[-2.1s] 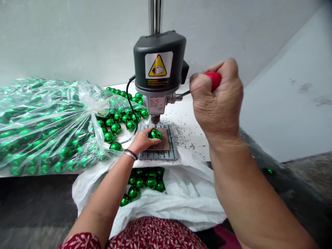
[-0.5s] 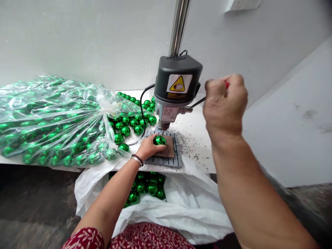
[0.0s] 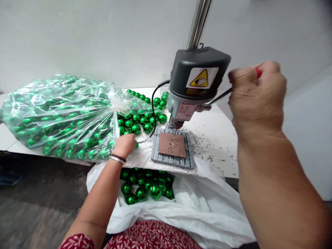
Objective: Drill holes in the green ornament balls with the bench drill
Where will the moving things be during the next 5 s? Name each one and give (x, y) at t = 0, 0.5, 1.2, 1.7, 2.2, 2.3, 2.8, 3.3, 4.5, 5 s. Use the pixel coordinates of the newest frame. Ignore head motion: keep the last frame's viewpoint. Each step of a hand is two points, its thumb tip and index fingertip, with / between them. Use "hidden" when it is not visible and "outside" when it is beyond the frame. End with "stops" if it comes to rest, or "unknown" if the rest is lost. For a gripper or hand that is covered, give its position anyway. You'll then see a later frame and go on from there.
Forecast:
drill feed lever with red knob: (256, 74) (258, 76) (256, 76) (255, 72) (251, 69) (250, 68) (248, 67) (256, 86) (226, 138) (255, 88)
green ornament ball: (134, 145) (150, 134) (168, 137) (172, 137) (174, 138) (174, 138) (177, 139) (179, 140) (175, 140) (171, 151)
left hand: (139, 140)/(137, 140) (154, 138)/(151, 129) (172, 139)/(167, 133) (175, 139)/(171, 134) (175, 139)/(170, 136) (174, 138)/(169, 135) (177, 142)/(172, 134) (179, 145)/(173, 133) (178, 146)/(175, 136) (172, 157)/(171, 145)
right hand: (238, 69)/(235, 78) (239, 71)/(244, 79) (234, 71)/(253, 79) (236, 65)/(254, 75) (239, 60)/(244, 70) (239, 59)/(239, 69) (242, 56)/(237, 65) (235, 79)/(252, 87) (218, 128)/(220, 130) (232, 83)/(240, 88)

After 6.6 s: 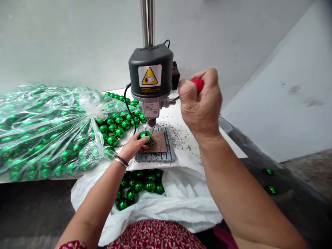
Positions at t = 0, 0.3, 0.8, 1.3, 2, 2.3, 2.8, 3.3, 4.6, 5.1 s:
drill feed lever with red knob: (197, 86) (196, 85) (197, 86) (198, 100) (194, 118) (193, 121) (198, 76) (200, 77) (198, 82) (198, 82)
green ornament ball: (146, 138) (148, 136) (153, 138) (153, 138) (153, 138) (154, 139) (145, 158) hidden hidden hidden
green ornament ball: (113, 140) (113, 140) (113, 140) (113, 140) (113, 140) (113, 140) (113, 140) (116, 141) (150, 137) (148, 135)
left hand: (150, 137)/(148, 134) (153, 139)/(148, 131) (156, 143)/(153, 132) (157, 143)/(153, 132) (157, 144)/(155, 134) (157, 144)/(154, 134) (145, 164)/(147, 150) (117, 144)/(116, 137) (151, 144)/(151, 132) (151, 135)/(148, 131)
right hand: (182, 77)/(187, 85) (182, 76)/(187, 84) (182, 78)/(187, 84) (185, 96)/(190, 100) (183, 114)/(185, 117) (182, 112)/(185, 115) (184, 76)/(189, 80) (185, 76)/(190, 80) (180, 76)/(191, 81) (180, 76)/(193, 81)

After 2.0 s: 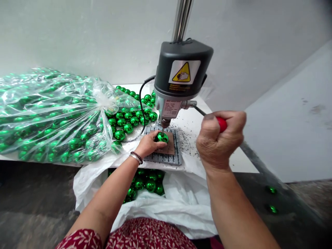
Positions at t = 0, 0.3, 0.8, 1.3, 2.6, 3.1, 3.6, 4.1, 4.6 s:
drill feed lever with red knob: (220, 124) (219, 127) (234, 79) (236, 80) (235, 84) (235, 85) (236, 85) (233, 96) (226, 115)
green ornament ball: (162, 138) (162, 140) (152, 158) hidden hidden hidden hidden hidden hidden
green ornament ball: (120, 135) (120, 135) (120, 135) (122, 135) (158, 137) (156, 134) (159, 136) (162, 138) (162, 138)
left hand: (166, 145)/(164, 134) (166, 145)/(163, 134) (152, 164)/(155, 149) (124, 139)/(123, 131) (159, 144)/(160, 132) (160, 135)/(157, 130) (162, 141)/(159, 130) (165, 144)/(162, 132) (165, 145)/(163, 133)
right hand: (208, 118)/(209, 122) (208, 116)/(210, 119) (216, 76)/(222, 81) (217, 77)/(223, 82) (214, 76)/(226, 83) (214, 76)/(230, 84) (216, 77)/(231, 84) (216, 89)/(226, 95) (213, 108)/(214, 114)

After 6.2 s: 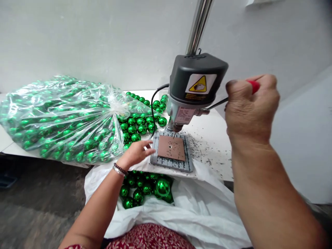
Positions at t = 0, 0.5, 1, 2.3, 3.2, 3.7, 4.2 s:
drill feed lever with red knob: (252, 86) (254, 93) (252, 93) (254, 98) (254, 100) stops
green ornament ball: (135, 138) (142, 137) (162, 141) (168, 140) (168, 141) (168, 140) (172, 144)
left hand: (153, 150)/(154, 143) (145, 142)/(142, 132) (163, 138)/(163, 139) (172, 146)/(166, 135) (173, 146)/(169, 136) (171, 144)/(168, 134) (176, 149)/(174, 136)
right hand: (232, 80)/(235, 86) (235, 80)/(236, 92) (234, 86)/(240, 92) (239, 88)/(245, 97) (236, 91)/(244, 100) (231, 92)/(246, 98) (231, 93)/(246, 100)

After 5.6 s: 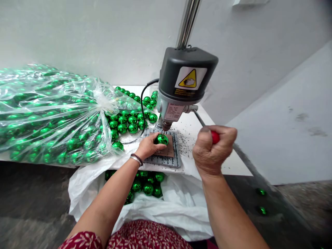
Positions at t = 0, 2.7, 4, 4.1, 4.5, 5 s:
drill feed lever with red knob: (214, 137) (232, 103) (237, 103) (237, 100) (239, 92) (239, 93)
green ornament ball: (117, 147) (117, 148) (154, 136) (156, 137) (158, 138) (162, 140)
left hand: (165, 147)/(164, 137) (120, 149)/(117, 145) (156, 139)/(154, 129) (158, 139)/(156, 129) (159, 144)/(158, 133) (164, 146)/(164, 135)
right hand: (203, 131)/(204, 132) (213, 100)/(218, 100) (219, 96)/(225, 100) (220, 92)/(228, 98) (221, 87)/(230, 92) (221, 86)/(230, 94)

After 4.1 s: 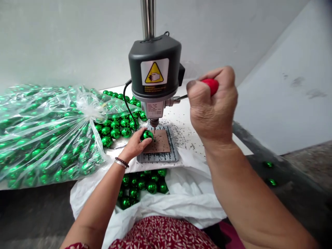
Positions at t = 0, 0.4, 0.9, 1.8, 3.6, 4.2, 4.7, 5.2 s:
drill feed lever with red knob: (210, 86) (210, 78) (210, 78) (204, 117) (211, 74) (209, 77) stops
green ornament ball: (148, 136) (151, 137) (155, 138) (155, 138) hidden hidden hidden hidden
green ornament ball: (126, 133) (126, 133) (126, 133) (126, 133) (131, 132) (132, 132) (148, 138) (150, 137)
left hand: (150, 139)/(147, 128) (153, 142)/(151, 131) (158, 143)/(157, 132) (159, 144)/(157, 135) (135, 134)/(131, 128) (124, 125)/(130, 124) (151, 142)/(148, 131) (152, 143)/(150, 130)
right hand: (192, 81)/(200, 86) (192, 76)/(201, 79) (192, 75)/(201, 82) (190, 112)/(193, 116) (192, 73)/(196, 77) (190, 74)/(197, 78) (190, 76)/(200, 79) (190, 76)/(201, 80)

